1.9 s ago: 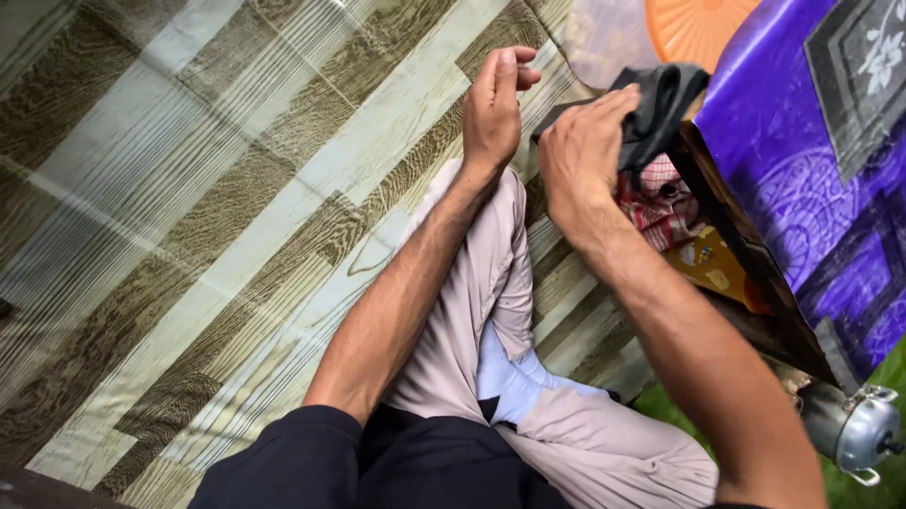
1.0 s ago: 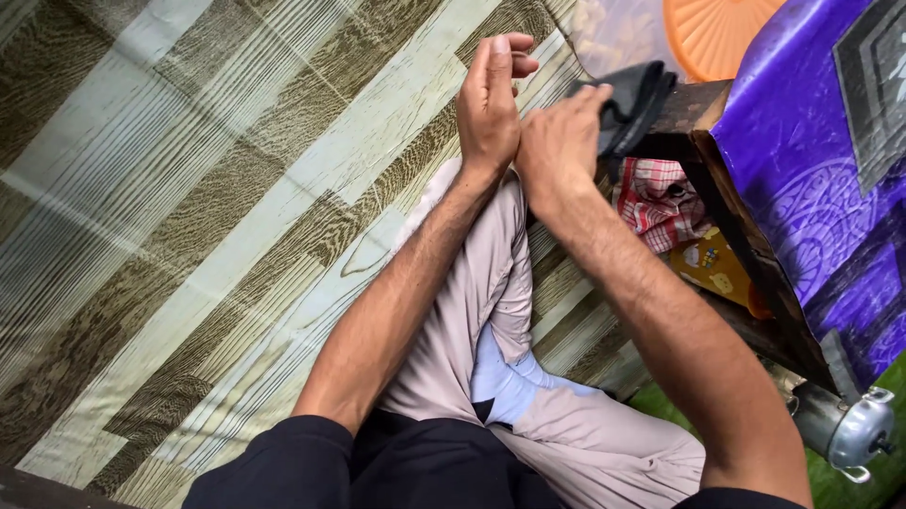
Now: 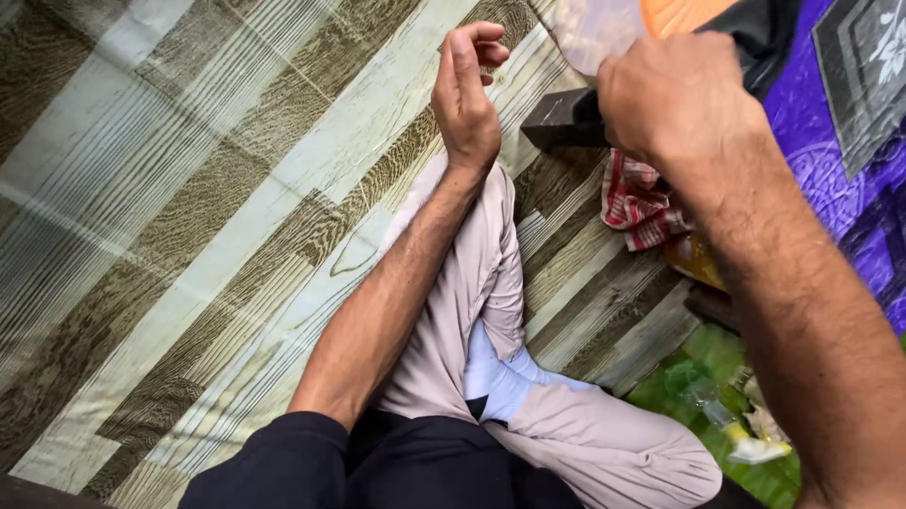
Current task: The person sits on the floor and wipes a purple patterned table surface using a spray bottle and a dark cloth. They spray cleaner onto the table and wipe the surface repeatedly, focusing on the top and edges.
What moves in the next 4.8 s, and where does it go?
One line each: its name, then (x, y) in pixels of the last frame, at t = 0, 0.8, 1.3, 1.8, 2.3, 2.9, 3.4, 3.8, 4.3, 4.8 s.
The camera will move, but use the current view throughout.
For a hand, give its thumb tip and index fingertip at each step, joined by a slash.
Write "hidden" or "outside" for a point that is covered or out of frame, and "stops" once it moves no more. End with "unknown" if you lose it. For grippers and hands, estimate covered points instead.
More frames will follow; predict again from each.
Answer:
dark grey cloth: (750, 42) (584, 91) (587, 87) (612, 84) (833, 87) outside (866, 288) (894, 177) (897, 202) outside
left hand: (460, 44)/(498, 33) (436, 36)/(484, 27) (440, 32)/(491, 27) (489, 36)/(513, 30) (779, 9)/outside (822, 50)/(826, 4) (767, 82)/(815, 50) (828, 165)/(869, 123) (850, 185)/(894, 129) (839, 165)/(875, 113)
right hand: (617, 78)/(646, 110) (509, 115)/(521, 117) (511, 107)/(514, 115) (660, 105)/(627, 15) (800, 137)/(834, 45) outside (791, 295)/(869, 249) (830, 184)/(897, 128) (842, 232)/(876, 162) (873, 134)/outside

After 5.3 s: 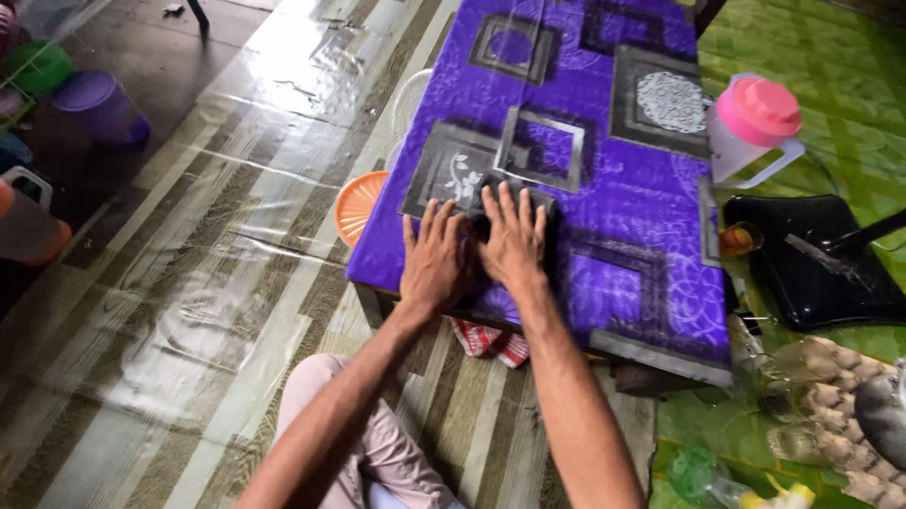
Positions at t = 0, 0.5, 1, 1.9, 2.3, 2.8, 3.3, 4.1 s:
dark grey cloth: (515, 212) (557, 265) (692, 300) (487, 197) (399, 172) (396, 150) (477, 195) (670, 276)
left hand: (465, 244)/(464, 216) (510, 311)/(508, 250) (509, 333)/(519, 256) (452, 244)/(440, 220) (406, 228)/(395, 204) (362, 231)/(361, 208) (446, 221)/(425, 194) (526, 254)/(555, 232)
right hand: (475, 236)/(485, 189) (513, 281)/(529, 238) (628, 301)/(656, 269) (452, 217)/(457, 188) (377, 196)/(372, 179) (365, 165)/(378, 165) (447, 212)/(447, 185) (626, 277)/(639, 250)

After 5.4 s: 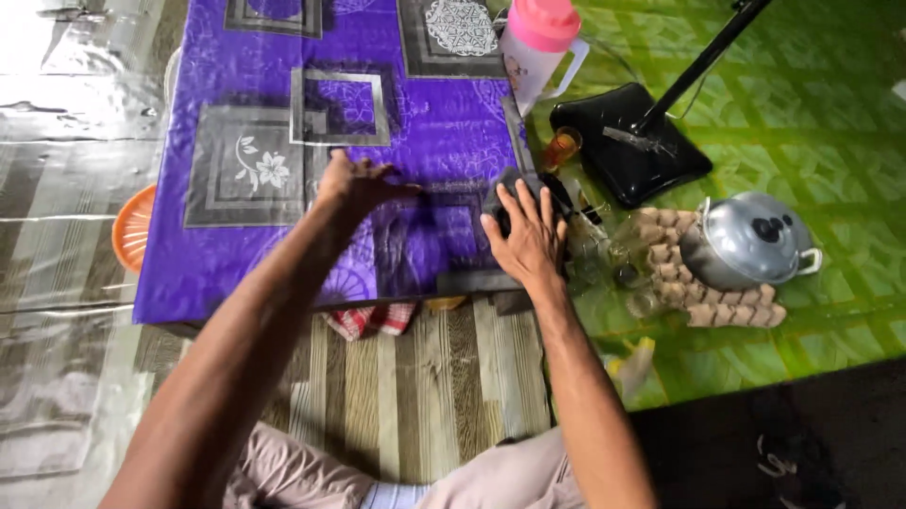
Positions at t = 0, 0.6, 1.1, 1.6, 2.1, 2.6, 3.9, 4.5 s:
dark grey cloth: (524, 206) (449, 265) (346, 198) (327, 127) (328, 235) (219, 206) (275, 228) (325, 204)
left hand: (386, 172)/(424, 184) (326, 244)/(323, 210) (298, 240)/(280, 205) (287, 233)/(273, 196) (252, 228)/(229, 189) (113, 243)/(105, 222) (198, 218)/(194, 192) (354, 216)/(343, 175)
right hand: (486, 217)/(499, 188) (405, 292)/(408, 252) (304, 222)/(303, 187) (285, 144)/(294, 117) (289, 266)/(281, 227) (199, 249)/(175, 216) (268, 280)/(239, 238) (471, 212)/(473, 188)

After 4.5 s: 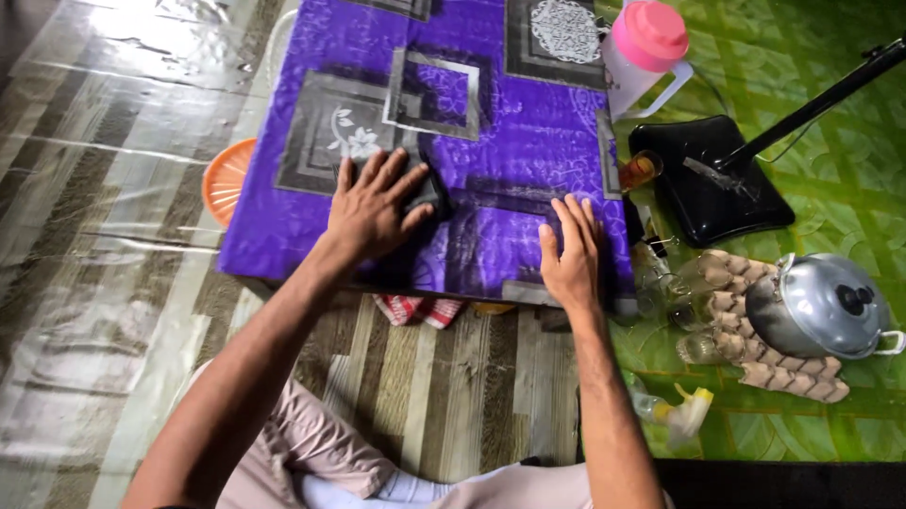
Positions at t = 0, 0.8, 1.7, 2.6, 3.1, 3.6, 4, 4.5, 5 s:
dark grey cloth: (403, 191) (554, 248) (595, 164) (549, 215) (450, 125) (441, 233) (546, 269) (604, 275) (609, 346)
left hand: (430, 208)/(426, 166) (585, 285)/(593, 241) (641, 202)/(630, 177) (588, 240)/(587, 204) (489, 142)/(479, 110) (472, 262)/(475, 218) (574, 307)/(585, 266) (615, 330)/(647, 279) (582, 373)/(644, 362)
right hand: (547, 227)/(555, 203) (651, 241)/(649, 226) (651, 267)/(693, 230) (609, 253)/(616, 218) (598, 253)/(600, 225) (602, 252)/(599, 226) (670, 252)/(648, 217) (678, 290)/(679, 256) (661, 443)/(709, 407)

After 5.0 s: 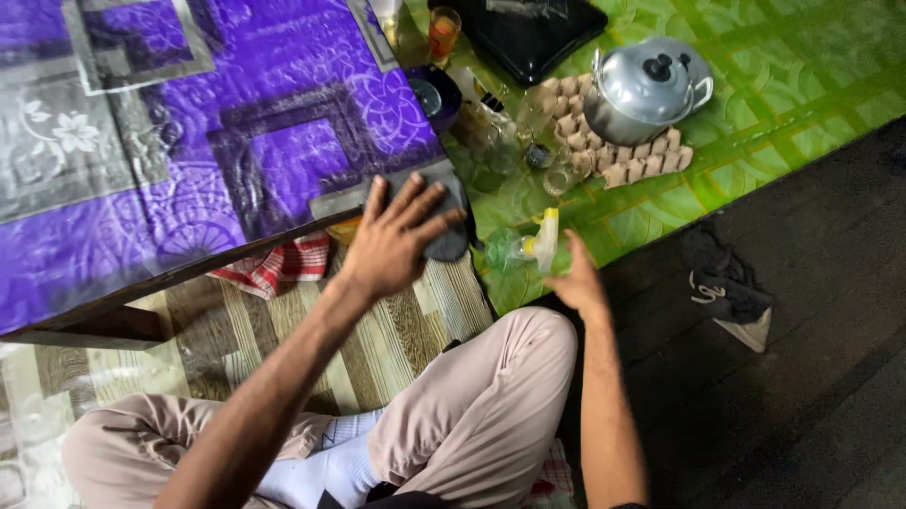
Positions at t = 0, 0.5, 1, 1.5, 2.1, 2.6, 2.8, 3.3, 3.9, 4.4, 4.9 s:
dark grey cloth: (429, 215) (221, 246) outside outside (243, 178) (389, 155) (402, 144) (407, 139) (400, 152) (363, 76) (274, 50)
green spray bottle with yellow-white trigger: (522, 247) (478, 249) (133, 320) (245, 244) (441, 208) (503, 199) (500, 197) (498, 185) (510, 190) stops
left hand: (421, 252)/(462, 213) (223, 285)/(209, 214) outside outside (264, 227)/(223, 160) (442, 189)/(420, 133) (460, 169)/(437, 121) (458, 165)/(445, 118) (446, 168)/(436, 130) (410, 87)/(400, 56) (313, 57)/(303, 22)
right hand: (540, 275)/(566, 224) (459, 224)/(468, 208) (18, 262)/(60, 255) (184, 173)/(211, 184) (418, 159)/(429, 163) (503, 178)/(508, 176) (501, 172)/(507, 167) (486, 173)/(504, 163) (511, 165)/(532, 141) (413, 101)/(399, 81) (381, 96)/(375, 74)

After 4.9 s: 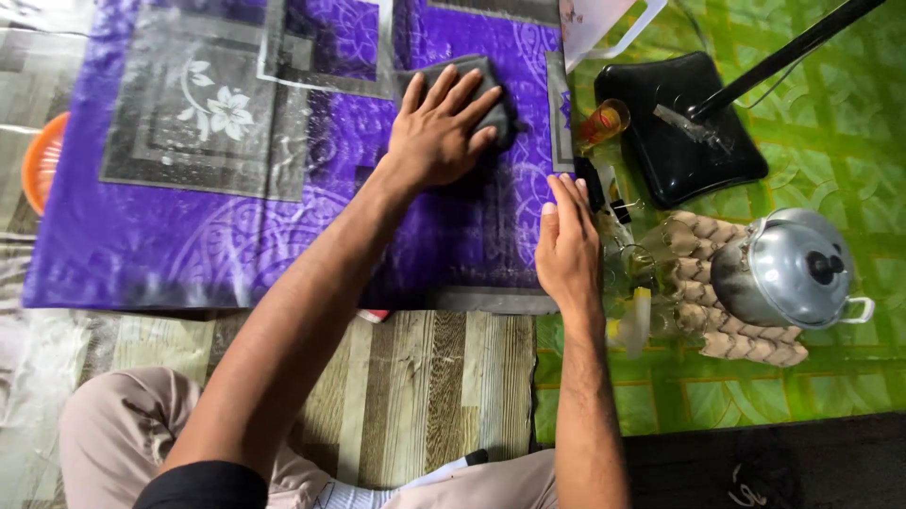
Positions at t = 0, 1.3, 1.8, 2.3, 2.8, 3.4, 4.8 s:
dark grey cloth: (459, 106) (404, 125) (499, 100) (530, 233) (474, 268) (279, 189) (326, 263)
left hand: (497, 131)/(500, 89) (443, 152)/(442, 109) (539, 128)/(546, 90) (562, 280)/(580, 241) (250, 238)/(258, 193) (188, 241)/(177, 181) (243, 232)/(246, 194)
right hand: (552, 208)/(553, 177) (554, 222)/(556, 195) (590, 213)/(589, 194) (623, 240)/(613, 200) (400, 259)/(416, 214) (220, 190)/(218, 156) (282, 277)/(286, 222)

